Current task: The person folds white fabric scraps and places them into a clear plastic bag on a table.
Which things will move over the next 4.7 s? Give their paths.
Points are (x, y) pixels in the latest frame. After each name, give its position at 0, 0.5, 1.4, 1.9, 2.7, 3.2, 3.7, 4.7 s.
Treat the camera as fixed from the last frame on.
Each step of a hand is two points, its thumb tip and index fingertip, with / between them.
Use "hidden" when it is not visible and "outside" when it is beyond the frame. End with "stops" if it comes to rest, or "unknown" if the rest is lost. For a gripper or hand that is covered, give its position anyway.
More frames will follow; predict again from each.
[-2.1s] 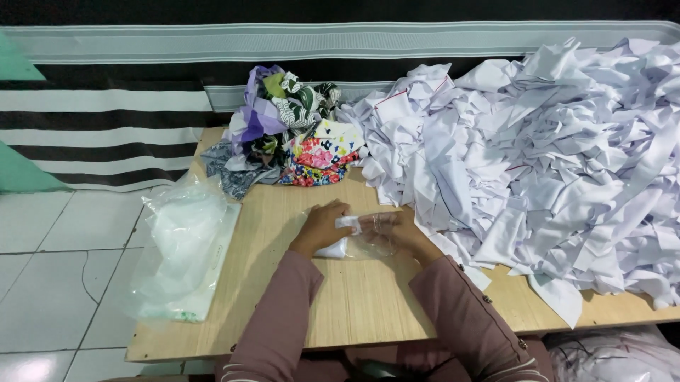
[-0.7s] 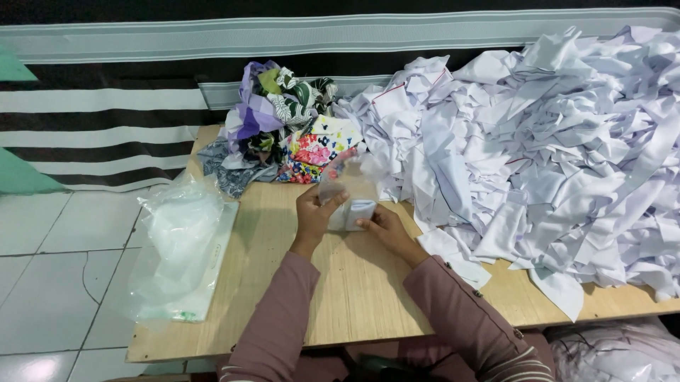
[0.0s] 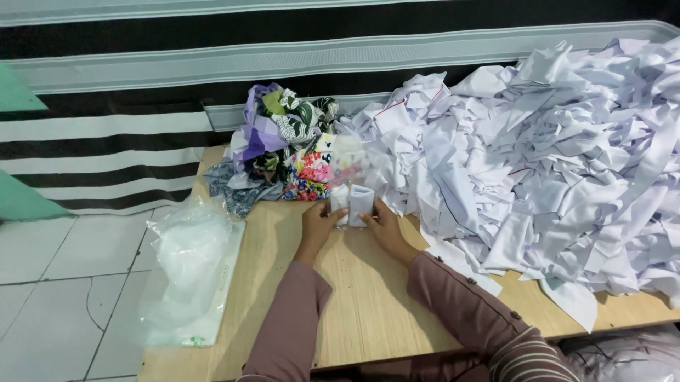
clear plastic bag with folded white fabric: (353, 195) (341, 168) (339, 172) (346, 180) stops
tapered white fabric scrap: (455, 193) (455, 193) (455, 193) (455, 193) (482, 197) (458, 204) (354, 249) (343, 247)
left hand: (349, 211)/(338, 206) (330, 183)/(314, 165) (333, 197)/(336, 184) (397, 194)/(401, 183) (471, 192)/(460, 185) (410, 209)/(401, 201) (301, 247)/(297, 248) (275, 234)/(264, 232)
right hand: (362, 213)/(364, 202) (351, 182)/(362, 165) (340, 197)/(339, 177) (424, 179)/(416, 168) (486, 180)/(491, 178) (502, 173)/(501, 175) (386, 231)/(389, 223) (391, 223)/(390, 197)

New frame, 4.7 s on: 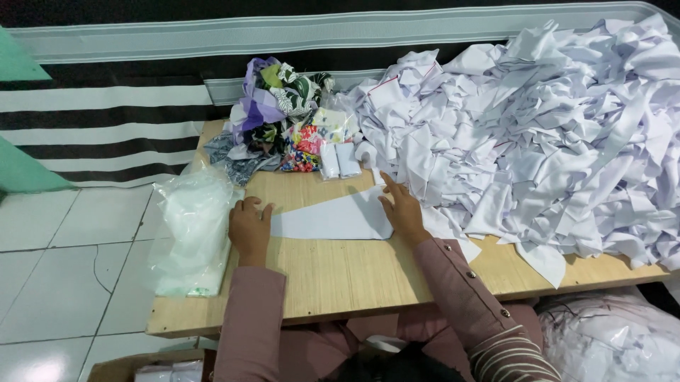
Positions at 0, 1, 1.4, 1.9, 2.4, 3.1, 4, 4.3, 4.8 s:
tapered white fabric scrap: (335, 219) (332, 219) (332, 220) (329, 219) (333, 219) (326, 221) (368, 201) stops
left hand: (269, 206)/(258, 203) (350, 239)/(349, 213) (349, 240)/(348, 214) (350, 240)/(349, 214) (348, 239)/(353, 216) (353, 238)/(354, 216) (422, 185)/(426, 172) (451, 153)/(451, 136) (443, 140)/(445, 143)
right hand: (382, 197)/(382, 172) (380, 200)/(396, 202) (379, 212)/(388, 213) (390, 226)/(398, 224) (389, 200)/(397, 196) (359, 214)/(351, 200) (444, 189)/(440, 178) (481, 163)/(480, 147) (503, 164)/(500, 150)

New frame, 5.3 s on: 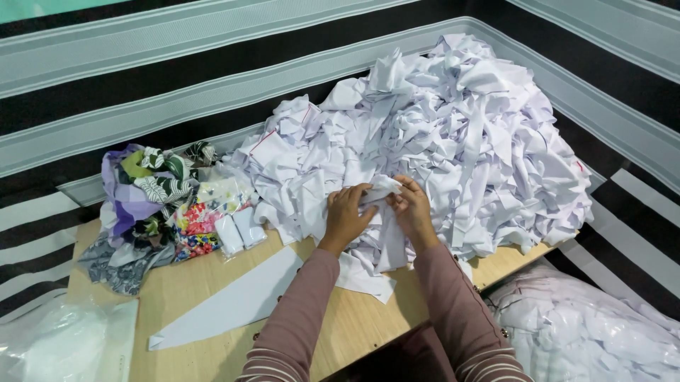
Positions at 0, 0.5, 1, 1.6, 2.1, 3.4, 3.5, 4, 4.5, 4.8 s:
long white fabric scrap with flared ends: (387, 212) (391, 236) (392, 245) (390, 212) (374, 197) (281, 251) (268, 268) (263, 286) (262, 295) (261, 305)
left hand: (371, 208)/(370, 186) (327, 181)/(328, 189) (327, 180)/(325, 184) (384, 232)/(381, 223) (340, 187)/(346, 182) (194, 231)/(208, 234) (191, 247)/(199, 248) (197, 280)/(202, 278) (222, 297)/(200, 280) (275, 292)/(256, 249)
right hand: (396, 187)/(397, 179) (387, 199)/(395, 196) (395, 233)/(394, 227) (399, 179)/(405, 180) (411, 178)/(413, 161) (372, 238)/(370, 227) (368, 240)/(367, 233) (345, 241)/(347, 237) (338, 233)/(337, 226) (279, 275)/(273, 264)

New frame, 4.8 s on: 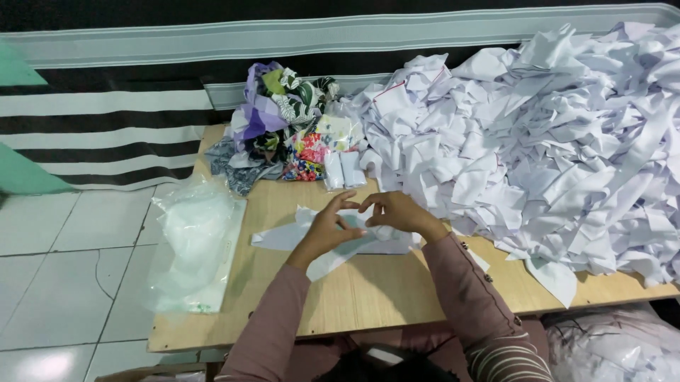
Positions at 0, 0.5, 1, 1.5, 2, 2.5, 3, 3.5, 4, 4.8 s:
long white fabric scrap with flared ends: (342, 244) (350, 233) (346, 226) (331, 231) stops
left hand: (365, 236)/(355, 193) (347, 219)/(350, 209) (366, 232)/(349, 190) (334, 210)/(319, 202) (324, 198)/(309, 199) (313, 210)/(315, 200) (296, 215)/(301, 211) (303, 235)/(308, 206) (301, 246)/(306, 226) (309, 219)/(306, 216)
right hand: (367, 223)/(362, 212) (383, 229)/(379, 215) (363, 193)/(353, 196) (358, 201)/(356, 193) (343, 237)/(344, 225) (366, 211)/(366, 210) (373, 214)/(375, 211) (378, 215)/(378, 210) (383, 220)/(381, 211) (384, 222)/(382, 211)

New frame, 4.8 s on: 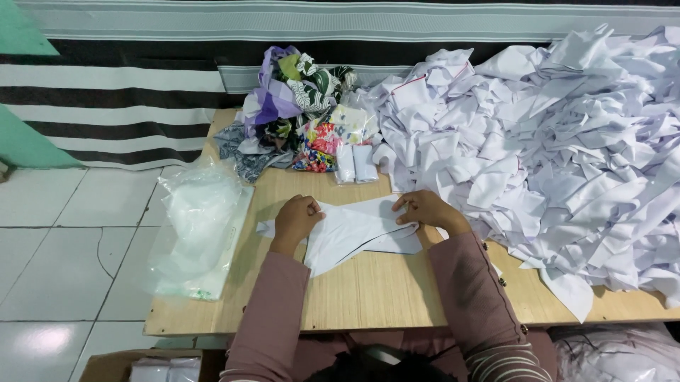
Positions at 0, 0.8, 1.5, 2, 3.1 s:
left hand: (321, 216)/(318, 213) (308, 212)/(304, 210) (311, 211)/(306, 207) (313, 210)/(309, 204) (320, 226)/(317, 220)
right hand: (398, 225)/(395, 213) (397, 220)/(398, 212) (404, 231)/(405, 219) (396, 221)/(400, 215) (370, 218)/(374, 213)

